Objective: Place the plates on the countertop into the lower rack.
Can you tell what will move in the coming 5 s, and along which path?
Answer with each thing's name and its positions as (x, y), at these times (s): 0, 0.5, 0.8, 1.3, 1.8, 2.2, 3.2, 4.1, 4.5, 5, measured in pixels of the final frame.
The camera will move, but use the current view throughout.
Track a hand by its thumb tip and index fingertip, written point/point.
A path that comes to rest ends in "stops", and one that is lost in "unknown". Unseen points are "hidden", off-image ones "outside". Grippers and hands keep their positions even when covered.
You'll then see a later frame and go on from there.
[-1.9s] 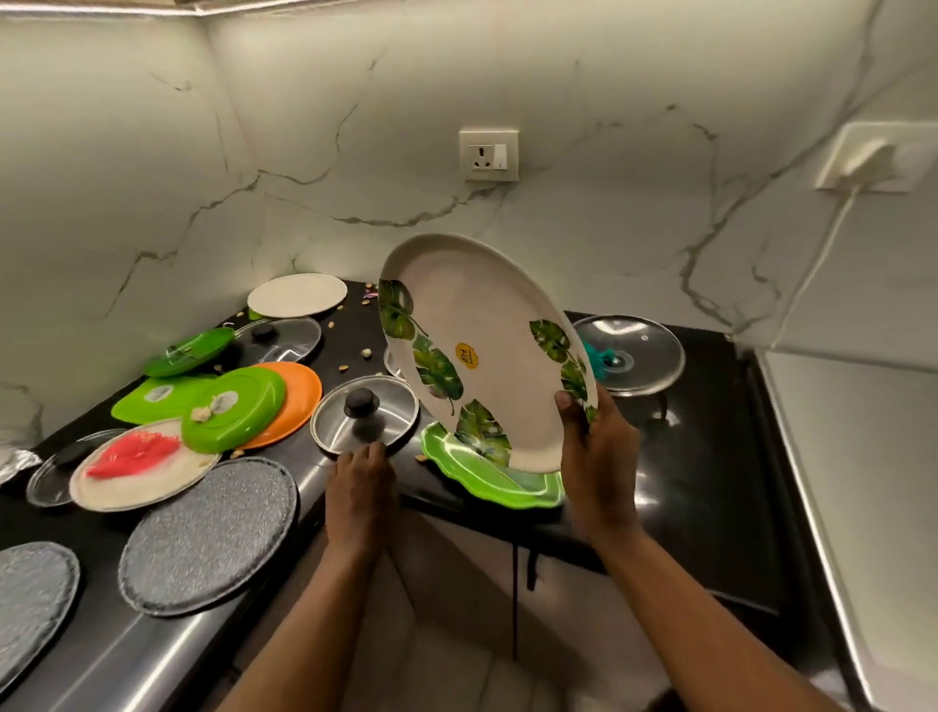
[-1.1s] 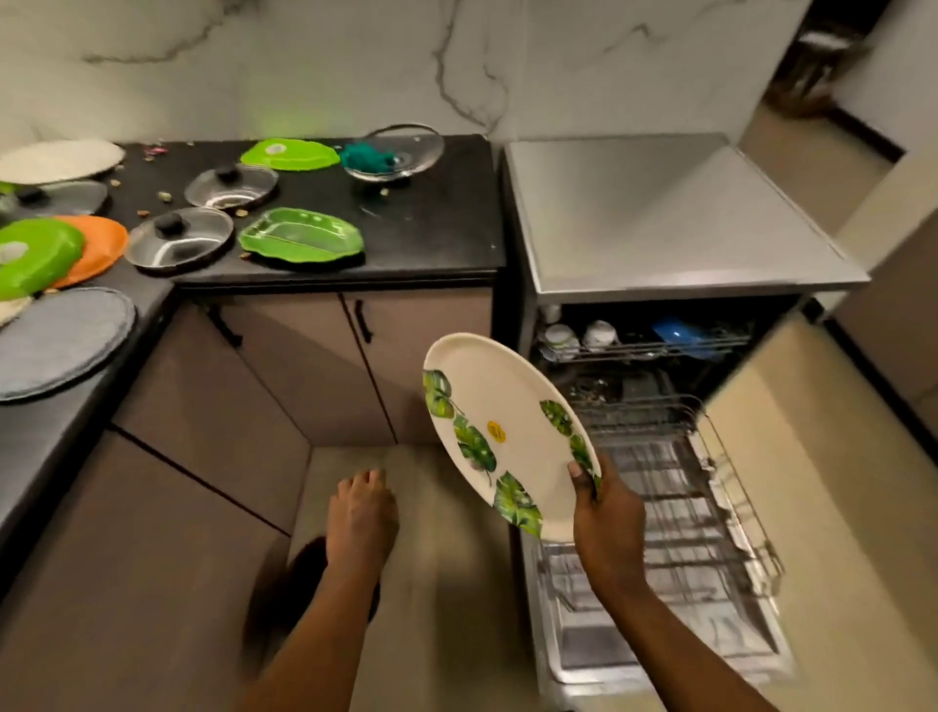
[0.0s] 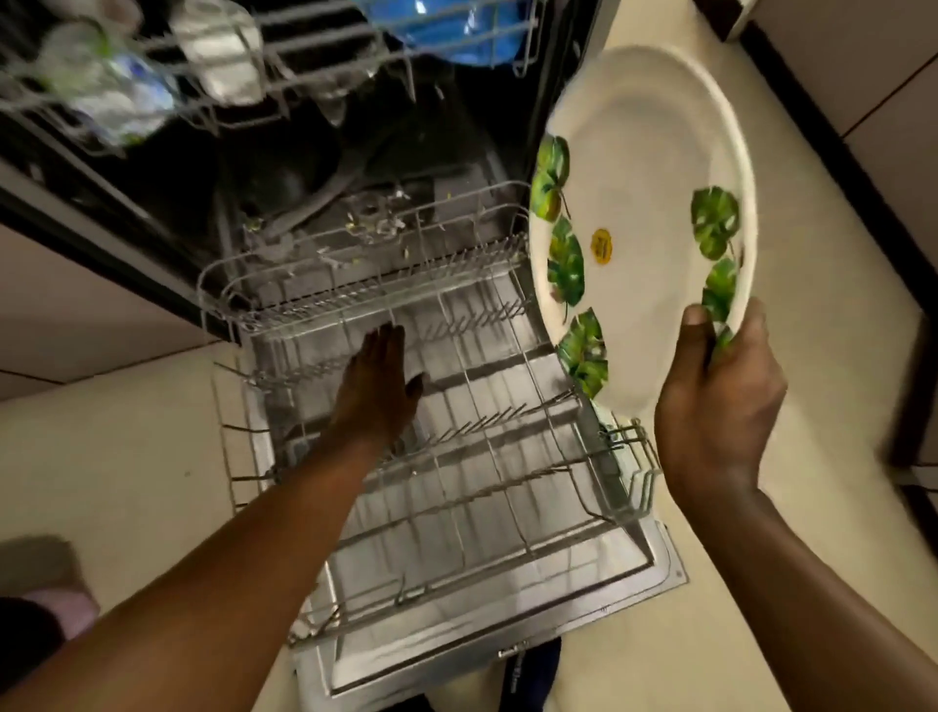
large white plate with green leaf print: (642, 232) (587, 248) (598, 244) (553, 259) (564, 257) (574, 246) (580, 233) (580, 233) hidden hidden
left hand: (422, 372)/(394, 321) (430, 386)/(411, 342) (431, 387)/(410, 342) (430, 389)/(413, 340) (430, 393)/(413, 339) (432, 398)/(411, 345) (387, 568)/(379, 484) unknown
right hand: (701, 307)/(706, 297) (634, 278)/(637, 275) (653, 274)/(660, 266) (606, 280)/(609, 276) (623, 291)/(625, 285) (623, 273)/(632, 256) (555, 654)/(586, 623) unknown

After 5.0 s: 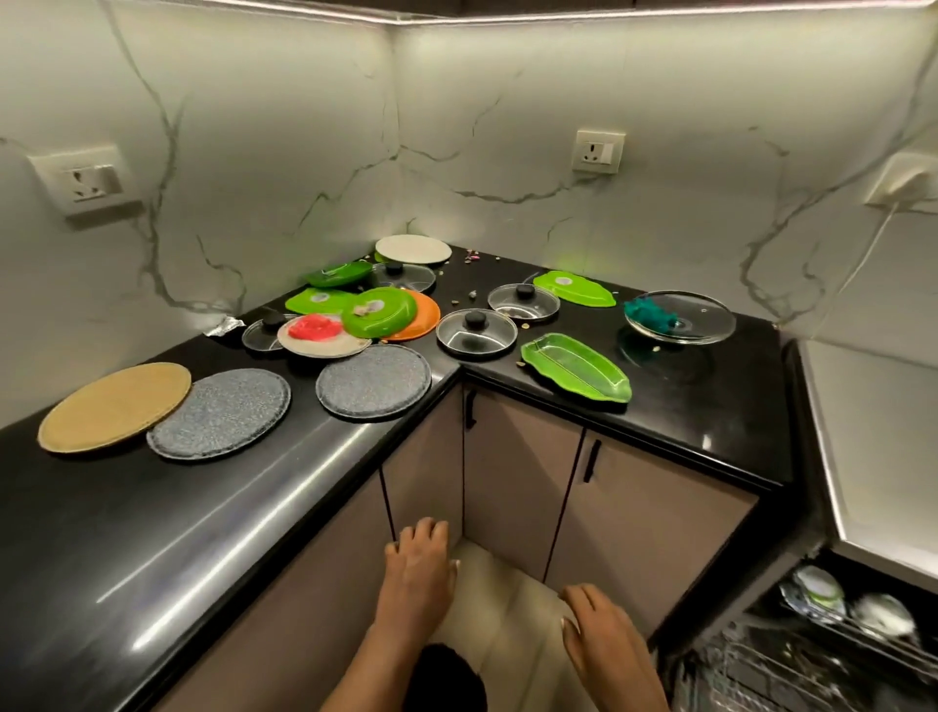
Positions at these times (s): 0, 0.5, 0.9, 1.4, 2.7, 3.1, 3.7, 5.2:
white plate with pink rose print: (413, 250) (413, 250) (413, 250) (413, 250) (429, 241) (470, 196) (520, 224) outside
left hand: (461, 552)/(450, 513) (445, 375)/(436, 358) (448, 302)/(442, 289) (454, 308)/(449, 270) (450, 312)/(447, 281) (451, 304)/(454, 283) (465, 298)/(470, 296) outside
right hand: (556, 637)/(553, 608) (521, 405)/(518, 395) (502, 293)/(500, 284) (487, 267)/(485, 261) (453, 246)/(445, 236) (484, 215)/(487, 213) (534, 253)/(540, 245) outside

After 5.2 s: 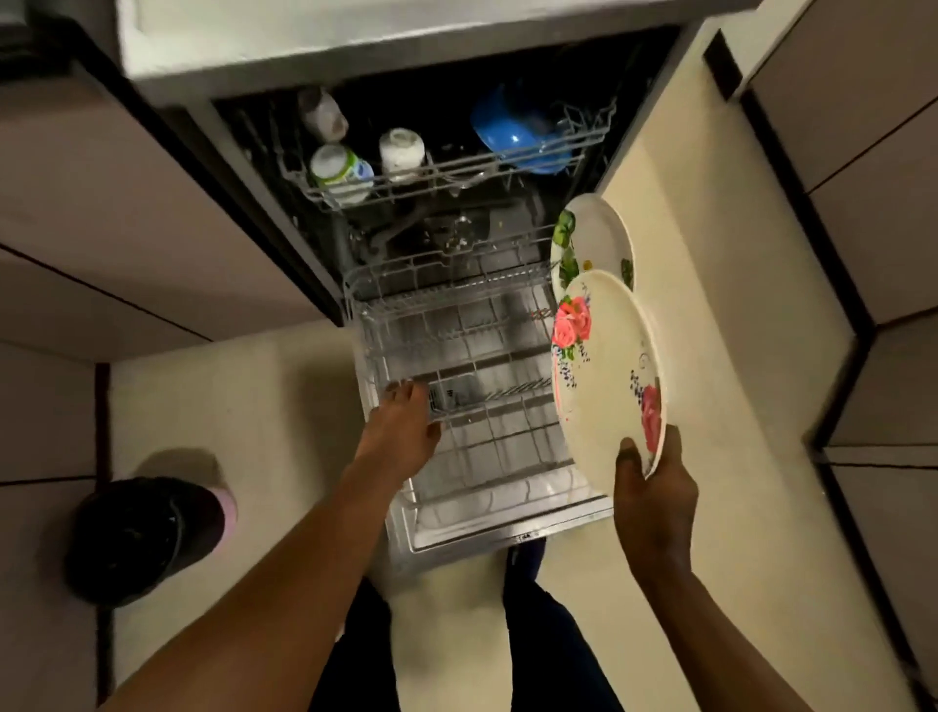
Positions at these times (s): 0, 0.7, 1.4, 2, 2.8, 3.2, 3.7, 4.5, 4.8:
white plate with pink rose print: (607, 379) (575, 292) (560, 271) (592, 271) (573, 266) (565, 274) stops
left hand: (435, 425)/(423, 385) (483, 353)/(468, 317) (482, 369)/(474, 330) (482, 368)/(475, 327) (479, 363)/(475, 327) (473, 427)/(471, 399) (450, 438)/(447, 389) outside outside
right hand: (630, 442)/(641, 419) (589, 318)/(595, 305) (577, 297)/(584, 285) (597, 302)/(609, 293) (569, 313)/(589, 312) (526, 440)/(538, 407) (534, 450)/(520, 411) (160, 466)/(181, 449) outside

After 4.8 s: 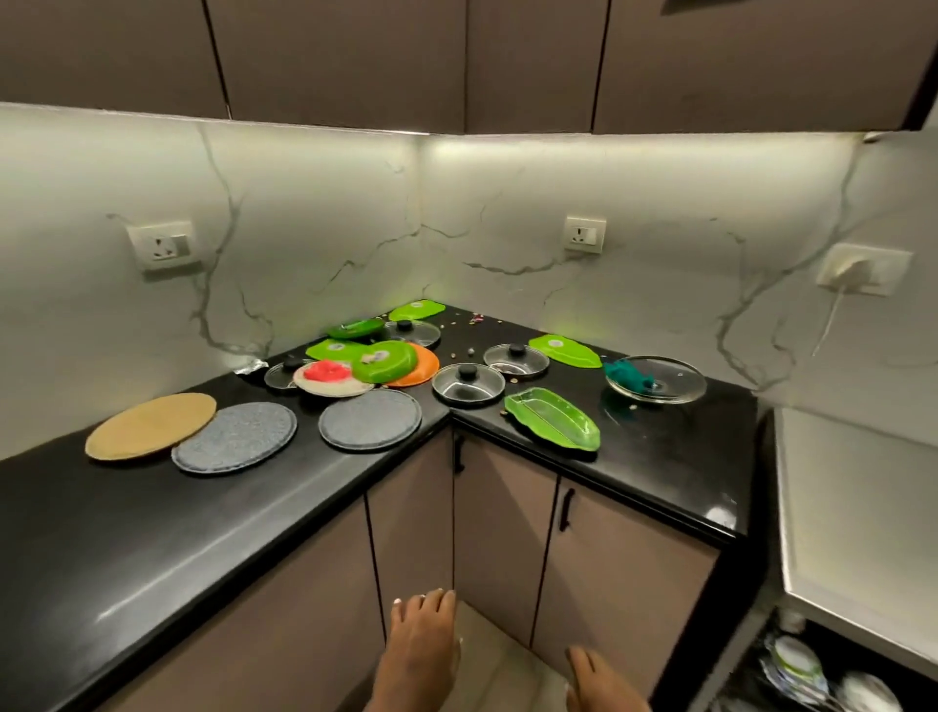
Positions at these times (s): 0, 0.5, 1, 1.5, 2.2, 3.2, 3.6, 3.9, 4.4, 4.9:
green leaf-shaped dish with vein pattern: (553, 418) (553, 418) (553, 418) (550, 418) (560, 394) outside outside outside outside outside
left hand: (464, 630)/(458, 579) (451, 522)/(446, 486) (522, 445)/(503, 415) (522, 440)/(500, 401) (522, 437)/(503, 401) (525, 710)/(532, 685) outside outside outside outside
right hand: outside/(562, 684) (525, 550)/(530, 537) (582, 432)/(589, 427) (558, 412)/(573, 406) (565, 396)/(570, 394) outside outside outside outside outside

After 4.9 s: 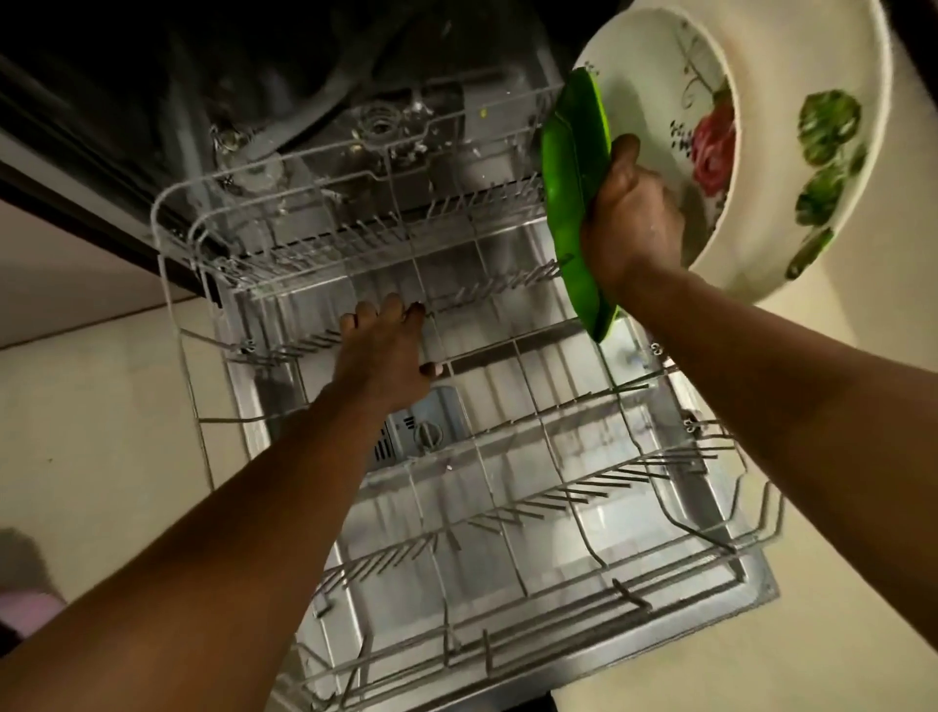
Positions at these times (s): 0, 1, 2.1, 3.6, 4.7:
green leaf-shaped dish with vein pattern: (577, 203) (540, 207) (569, 177) outside hidden
left hand: (442, 365)/(417, 303) (439, 369)/(420, 304) (435, 371)/(420, 303) outside/(203, 606) unknown
right hand: (608, 191)/(617, 149) (557, 182)/(584, 126) (600, 124)/(604, 107) outside unknown

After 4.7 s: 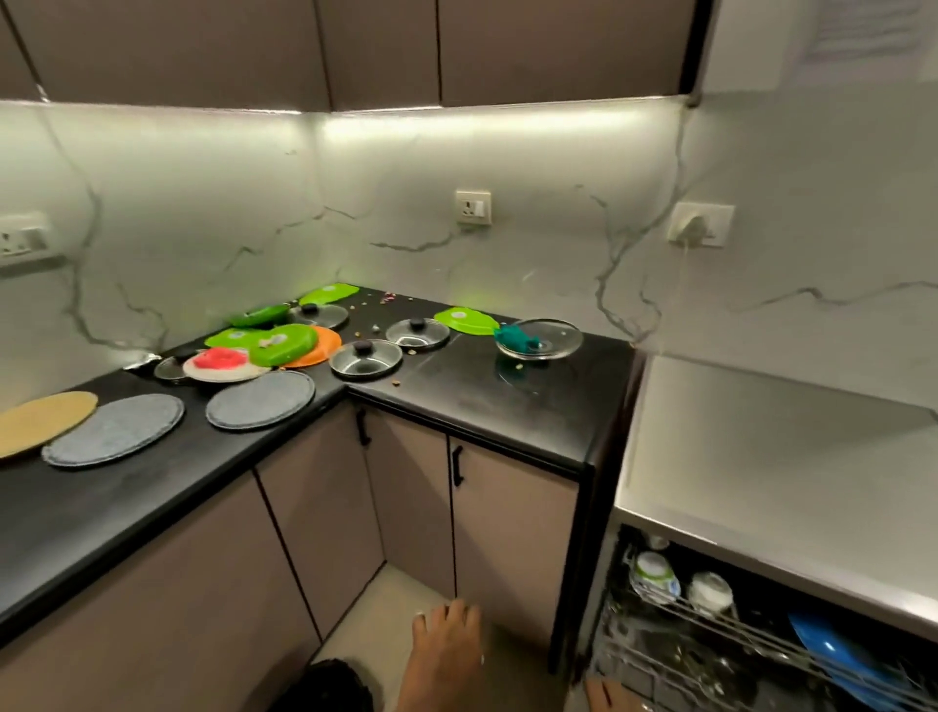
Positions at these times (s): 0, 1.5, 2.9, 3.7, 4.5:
lime green leaf-shaped dish: (466, 320) (466, 320) (466, 310) (465, 306) (454, 279)
left hand: (480, 650)/(478, 607) (421, 354)/(417, 334) (414, 356)/(423, 324) (416, 365)/(411, 325) (418, 351)/(424, 322)
right hand: outside (450, 362)/(450, 354) (462, 318)/(459, 309) (471, 315)/(469, 310) (466, 292)/(470, 291)

